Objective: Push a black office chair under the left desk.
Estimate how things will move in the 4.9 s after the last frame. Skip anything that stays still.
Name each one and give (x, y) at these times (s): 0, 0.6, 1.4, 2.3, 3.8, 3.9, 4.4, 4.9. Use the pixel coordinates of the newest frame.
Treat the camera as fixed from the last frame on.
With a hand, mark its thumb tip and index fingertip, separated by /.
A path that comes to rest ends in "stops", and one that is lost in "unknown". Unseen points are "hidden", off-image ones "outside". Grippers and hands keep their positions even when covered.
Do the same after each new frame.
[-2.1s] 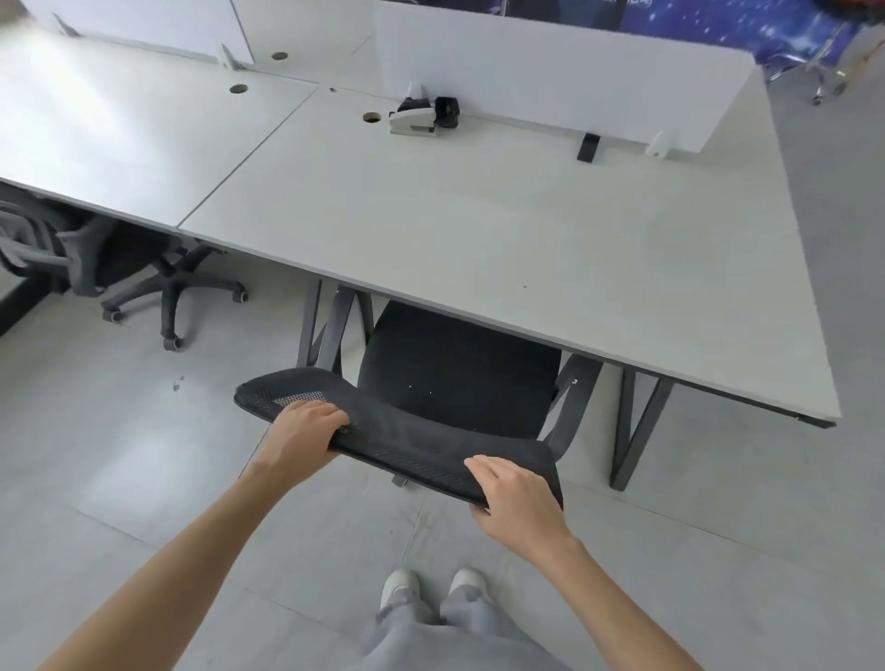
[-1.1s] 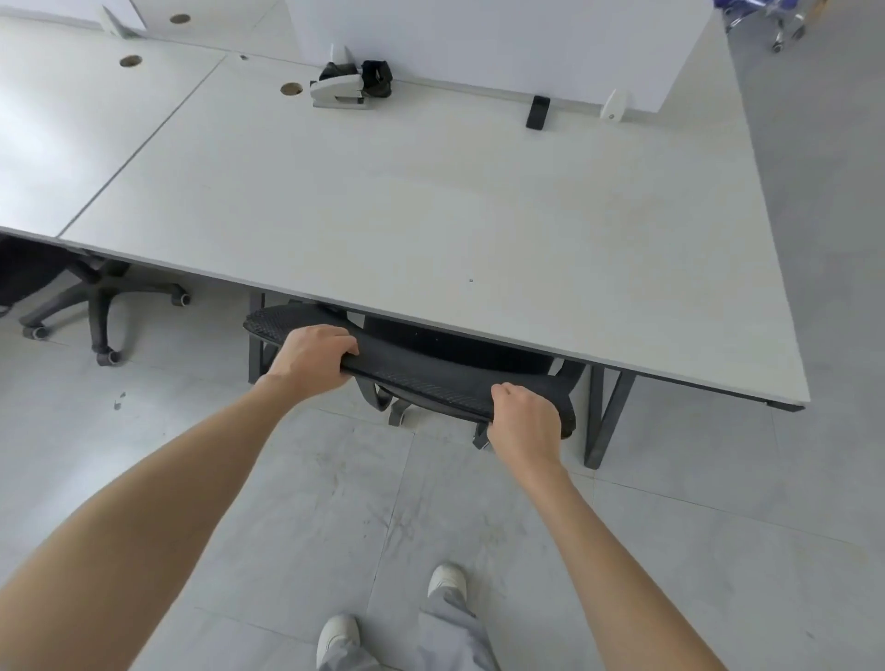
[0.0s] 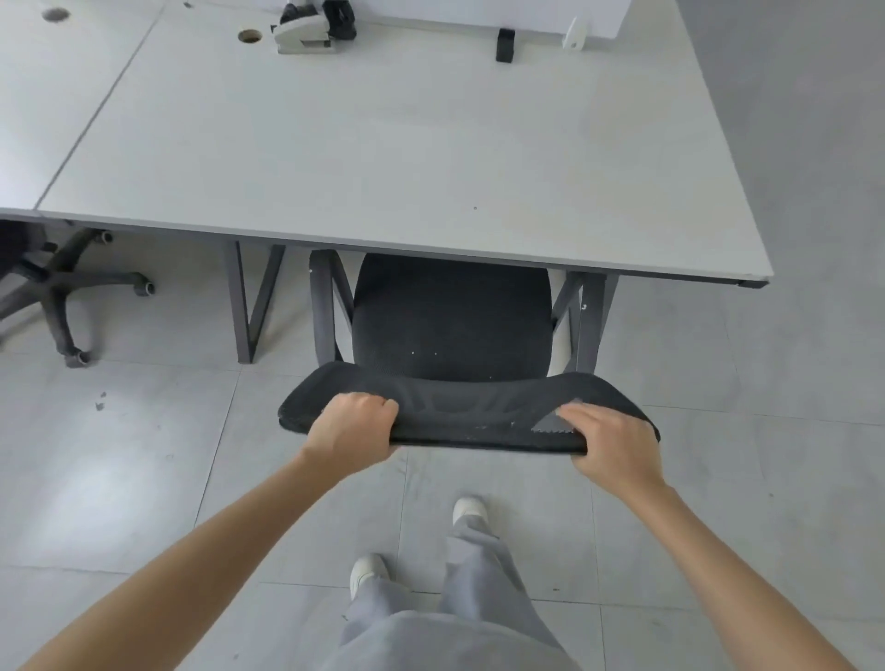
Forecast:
black office chair with black base: (456, 360) (429, 358) (440, 322) (417, 296) (591, 296) stops
left hand: (381, 452)/(371, 434) (317, 409)/(313, 410) (369, 347)/(359, 351) (382, 275)/(376, 273) (832, 354)/(869, 355) (842, 331)/outside outside outside
right hand: (587, 464)/(562, 428) (514, 472)/(500, 443) (547, 363)/(529, 350) (470, 292)/(478, 274) outside outside outside outside

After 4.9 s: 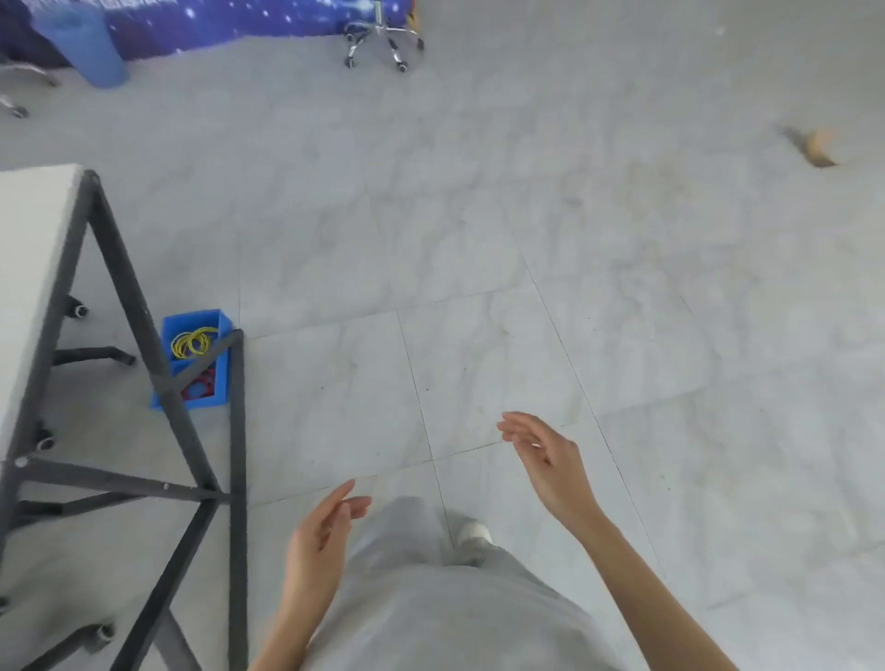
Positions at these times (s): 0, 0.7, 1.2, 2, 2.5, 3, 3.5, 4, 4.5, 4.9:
black office chair with black base: (76, 356) (76, 356) (76, 356) (76, 356) (76, 356) (76, 356) outside outside outside outside
left hand: (344, 506)/(359, 484) (315, 119)/(320, 95) (260, 76)/(258, 56) outside outside outside outside outside outside outside
right hand: (514, 439)/(498, 420) (434, 172)/(422, 158) (308, 14)/(294, 7) outside outside outside outside outside outside outside

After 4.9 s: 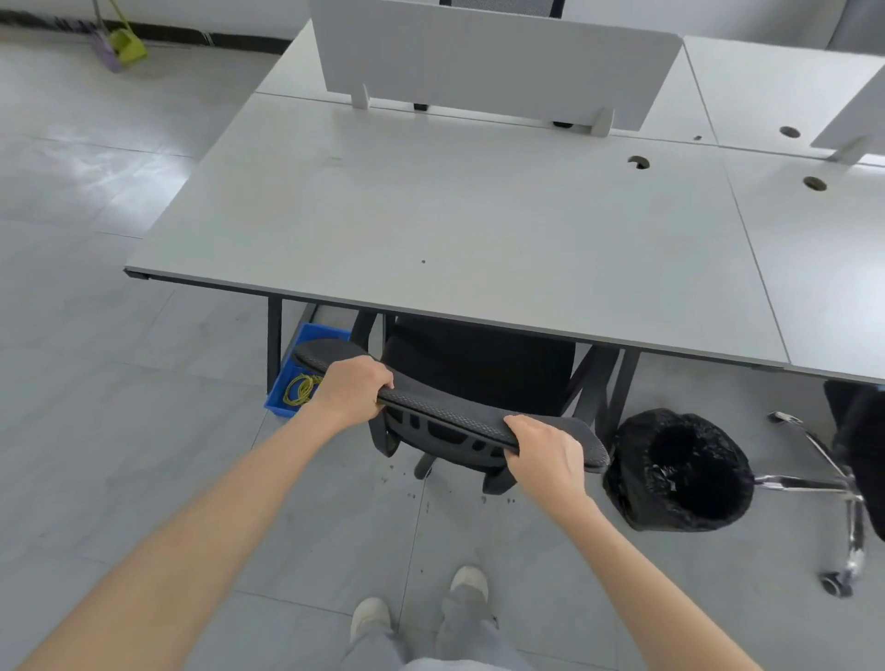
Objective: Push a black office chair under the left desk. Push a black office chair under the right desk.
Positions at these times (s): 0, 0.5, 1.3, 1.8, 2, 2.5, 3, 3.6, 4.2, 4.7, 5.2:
black office chair with black base: (463, 394) (433, 441) (446, 453) (457, 470) (456, 451) (439, 405) (439, 382) (433, 379) (553, 381) stops
left hand: (383, 393)/(391, 385) (346, 562)/(354, 536) (292, 485)/(298, 478) (324, 592)/(320, 576) (353, 559)/(354, 542) (349, 408)/(356, 392) (359, 338)/(360, 331) (385, 336)/(394, 317) (563, 469)/(585, 480) outside outside
right hand: (512, 438)/(508, 426) (545, 548)/(522, 512) (439, 613)/(436, 585) (547, 639)/(519, 588) (559, 556)/(536, 527) (516, 450)/(500, 419) (508, 359)/(495, 338) (491, 354)/(489, 347) (568, 669)/(587, 648) outside outside

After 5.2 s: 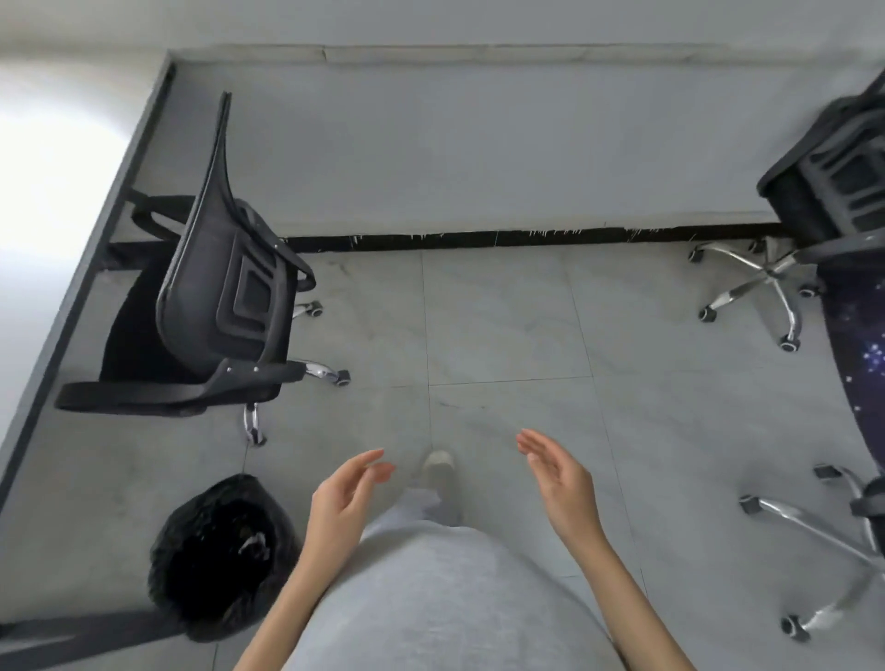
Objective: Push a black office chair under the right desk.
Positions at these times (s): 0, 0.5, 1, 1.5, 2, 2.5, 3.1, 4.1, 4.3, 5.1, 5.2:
black office chair with chrome base: (207, 311) (207, 311) (207, 311) (219, 309) (217, 304) (193, 327) (207, 329) (197, 312) (195, 308) (199, 317) (192, 315)
left hand: (373, 471)/(389, 455) (411, 198)/(422, 183) (343, 238)/(338, 221) (237, 246)/(199, 244) (202, 213)/(202, 222) (148, 252)/(148, 260) (166, 279)/(160, 285) (141, 262)/(137, 278) (148, 248)/(148, 261) (148, 286)/(138, 297) (122, 279)/(115, 294)
right hand: (527, 457)/(517, 434) (522, 243)/(512, 229) (362, 114)/(343, 108) (241, 157)/(197, 141) (192, 141)/(186, 153) (153, 172)/(157, 180) (209, 190)/(203, 190) (184, 173)/(175, 180) (172, 162)/(156, 169) (184, 184)/(175, 189) (175, 186)/(162, 187)

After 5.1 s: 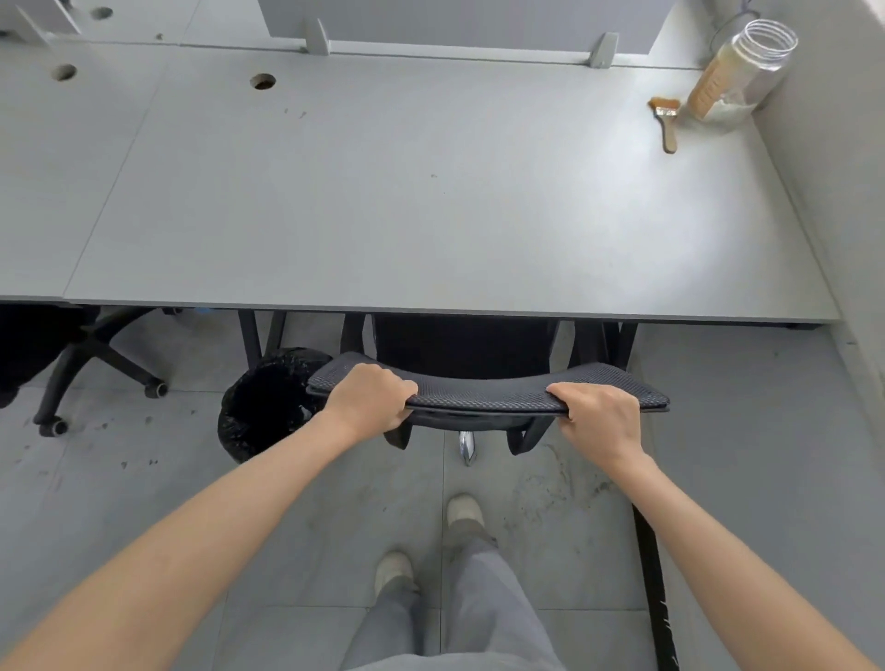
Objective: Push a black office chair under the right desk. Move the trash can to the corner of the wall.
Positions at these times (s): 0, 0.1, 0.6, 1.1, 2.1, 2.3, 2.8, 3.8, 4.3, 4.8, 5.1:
black office chair with chrome base: (473, 380) (475, 375) (477, 380) (480, 373) (492, 333) stops
trash can with black liner: (272, 405) (272, 405) (272, 405) (272, 405) (272, 405) (272, 405) (272, 412) (244, 529) outside outside outside
left hand: (409, 405)/(398, 395) (418, 378)/(405, 370) (417, 371)/(416, 358) (430, 351)/(437, 333) (90, 475)/(118, 469) (107, 468)/(131, 468) (223, 436)/(218, 429) (159, 534)/(167, 507) outside outside outside
right hand: (566, 415)/(558, 404) (567, 400)/(561, 388) (577, 372)/(569, 351) (546, 353)/(534, 330) (250, 446)/(228, 446) (247, 463)/(236, 463) (301, 436)/(313, 439) (251, 629)/(281, 604) outside outside outside

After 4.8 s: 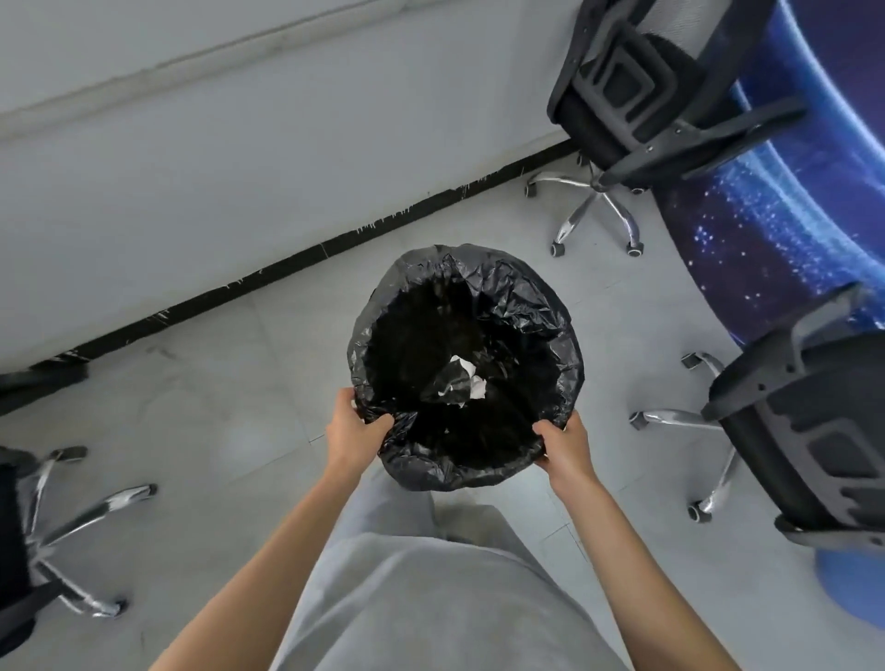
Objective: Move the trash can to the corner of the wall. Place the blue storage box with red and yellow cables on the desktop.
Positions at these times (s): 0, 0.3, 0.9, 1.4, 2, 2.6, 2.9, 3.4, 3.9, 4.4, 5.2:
trash can with black liner: (465, 367) (502, 270) (527, 147) (520, 179) (499, 194) (507, 195) (507, 195) (507, 195) (507, 195) hidden hidden
left hand: (386, 417)/(369, 395) (433, 295)/(416, 278) (480, 155)/(467, 147) (488, 184)/(475, 182) (477, 197)/(466, 192) (489, 157)/(490, 160) (526, 81)/(529, 79) (565, 63)/(588, 51) (626, 181)/(637, 183) (684, 403)/(688, 426) outside
right hand: (535, 426)/(542, 402) (562, 316)/(570, 297) (575, 172)/(580, 164) (553, 196)/(556, 190) (518, 212)/(525, 210) (541, 179)/(537, 186) (560, 107)/(555, 102) (635, 116)/(644, 108) (537, 258)/(563, 257) (520, 462)/(546, 480) outside

